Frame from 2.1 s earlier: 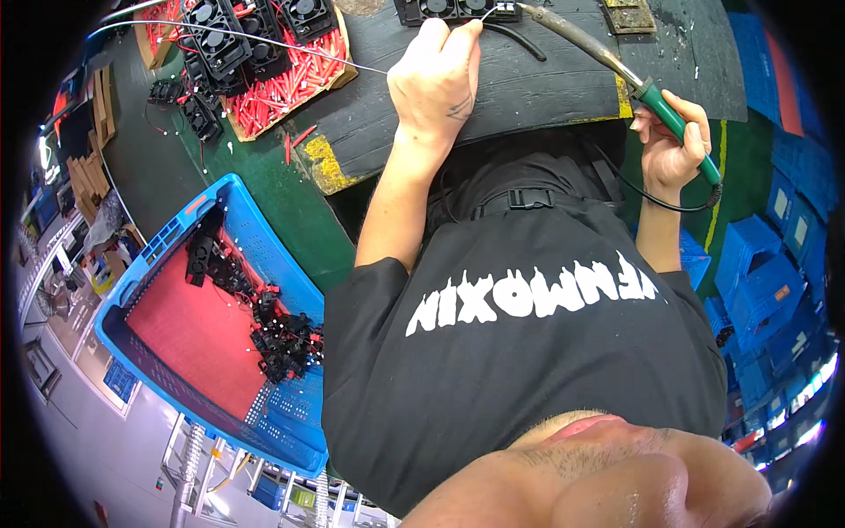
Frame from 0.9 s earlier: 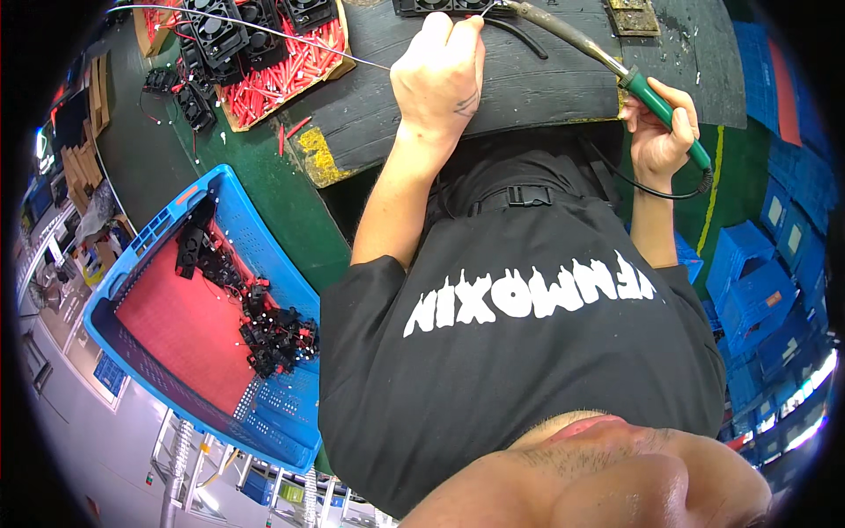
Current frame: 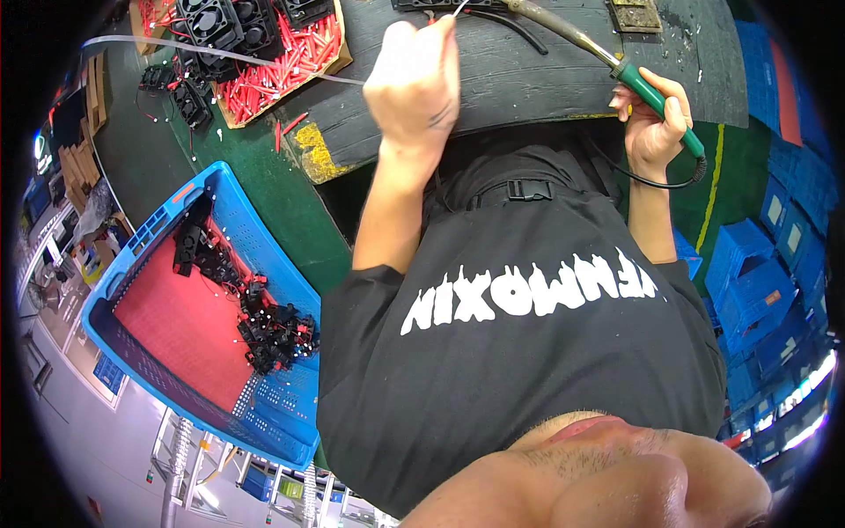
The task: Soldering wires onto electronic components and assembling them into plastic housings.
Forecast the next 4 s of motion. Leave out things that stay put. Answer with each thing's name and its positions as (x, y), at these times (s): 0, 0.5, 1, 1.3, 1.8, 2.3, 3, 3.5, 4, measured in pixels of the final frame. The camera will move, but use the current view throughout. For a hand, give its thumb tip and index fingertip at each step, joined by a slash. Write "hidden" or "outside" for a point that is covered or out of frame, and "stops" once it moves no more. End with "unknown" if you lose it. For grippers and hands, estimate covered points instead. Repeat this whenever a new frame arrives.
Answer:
green-handled soldering iron: (618, 66) (620, 65) (623, 61) (633, 66) (631, 69) (628, 69) (627, 64) (629, 63) (636, 62)
silver solder wire: (261, 62) (259, 82) (270, 50) (294, 24) (294, 19) (291, 18) (287, 34) (228, 95) hidden
left hand: (452, 34)/(442, 32) (421, 87)/(416, 80) (439, 58)/(428, 51) (465, 46)/(457, 36) (465, 40)/(457, 30) (462, 37)/(454, 29) (449, 50)/(442, 42) (367, 93)/(362, 90) (306, 57)/(297, 49)
right hand: (672, 98)/(637, 66) (675, 95)/(640, 65) (681, 96)/(643, 63) (691, 104)/(654, 71) (688, 105)/(652, 71) (685, 101)/(649, 70) (684, 99)/(648, 68) (686, 98)/(650, 67) (688, 93)/(656, 65)

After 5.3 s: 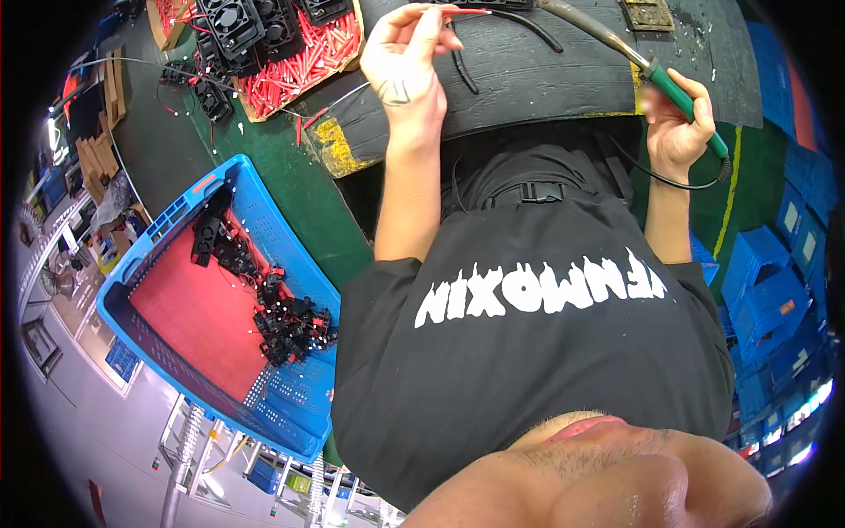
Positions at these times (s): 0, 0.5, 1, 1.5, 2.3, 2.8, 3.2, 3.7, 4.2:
left hand: (430, 14)/(429, 10) (470, 2)/outside outside (498, 5)/(484, 3) (505, 5)/(490, 4) (497, 5)/outside (501, 10)/(485, 7) stops
right hand: (703, 101)/(666, 67) (697, 98)/(660, 65) (691, 92)/(653, 62) stops

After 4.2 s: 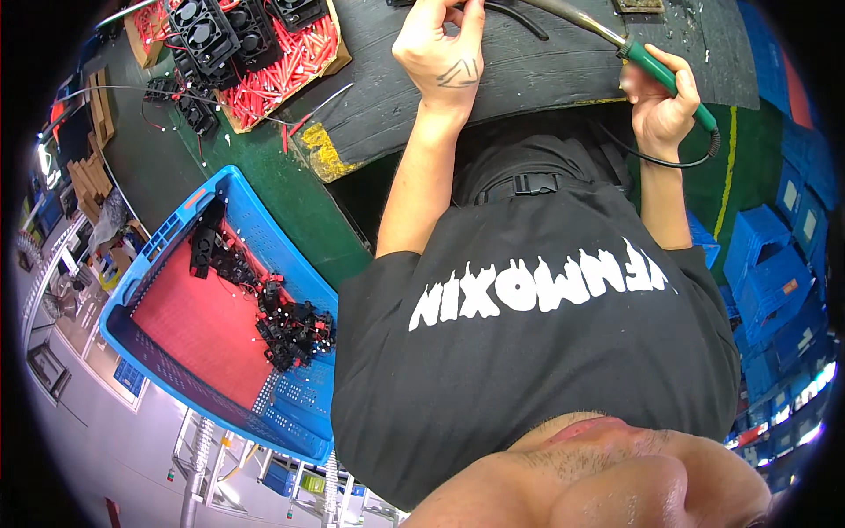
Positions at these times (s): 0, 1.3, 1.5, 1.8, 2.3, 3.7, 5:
left hand: outside outside/(467, 0) outside outside outside outside outside

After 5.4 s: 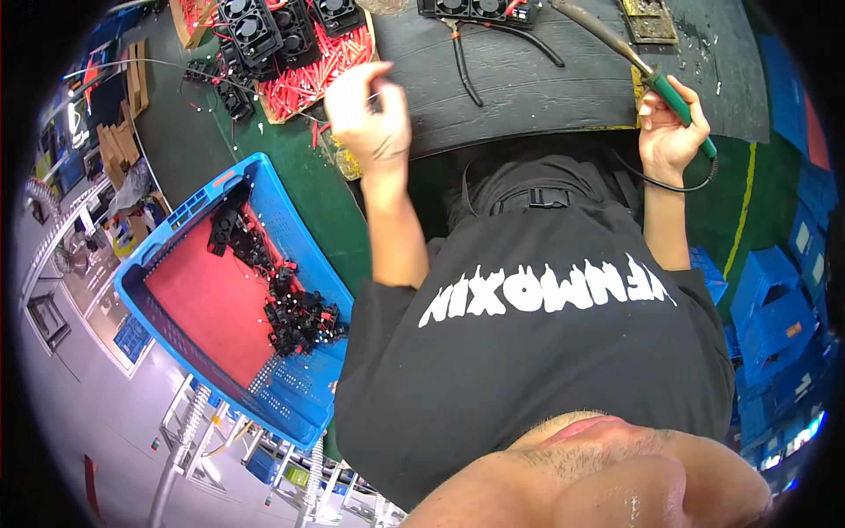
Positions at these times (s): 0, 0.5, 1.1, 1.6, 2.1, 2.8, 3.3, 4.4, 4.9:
silver solder wire: (238, 87) (290, 38) outside outside outside outside outside stops
left hand: (388, 79)/(388, 65) (436, 46)/(434, 35) outside outside outside outside outside outside outside
right hand: (696, 104)/(667, 75) (707, 95)/(678, 69) (699, 96)/(671, 72) (695, 91)/(665, 69) stops

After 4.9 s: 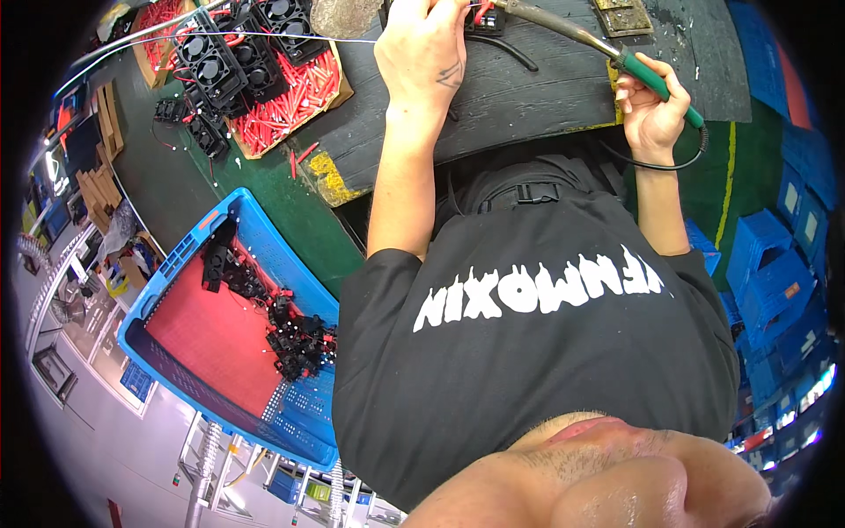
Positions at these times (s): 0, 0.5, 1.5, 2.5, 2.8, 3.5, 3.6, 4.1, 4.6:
green-handled soldering iron: (617, 54) (627, 59) (646, 71) (623, 54) (622, 48) (625, 48) (621, 50) (692, 57) (670, 44)
silver solder wire: (280, 36) (281, 34) (233, 107) stops
black dual-fan assembly: (470, 21) (470, 21) (459, 20) (278, 189) (170, 169) (199, 140) (220, 144) (247, 167) (250, 178)
left hand: (474, 0)/outside (468, 4)/outside (453, 24)/outside (304, 203)/(259, 166) (189, 157)/(168, 167) (219, 128)/(202, 144) (230, 131)/(212, 145) (251, 161)/(236, 168) (250, 172)/(235, 178)

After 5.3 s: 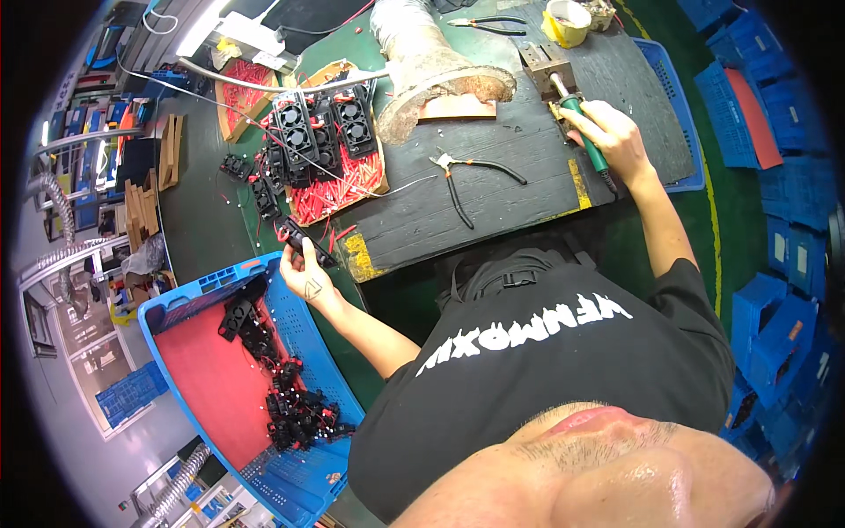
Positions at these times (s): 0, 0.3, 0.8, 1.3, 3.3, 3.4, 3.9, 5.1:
black dual-fan assembly: (304, 243) (307, 241) (314, 217) (381, 205) (482, 187) (482, 187) (475, 194) (400, 208)
bunch of black dual-fan assemblies: (293, 127) (293, 127) (293, 127) (293, 127) (265, 192) (260, 194) (291, 224) (330, 227)
left hand: (304, 239)/(290, 242) (312, 235)/(296, 241) (333, 212)/(300, 223) (312, 222)/(314, 209) (262, 198)/(272, 173) (253, 206)/(265, 178) (316, 243)/(282, 199) (355, 229)/(326, 205)
right hand: (577, 132)/(565, 109) (600, 126)/(574, 104) (437, 244)/(407, 228) (387, 227)/(375, 204) (486, 201)/(476, 187) (485, 202)/(476, 187) (478, 206)/(469, 194) (405, 220)/(398, 206)

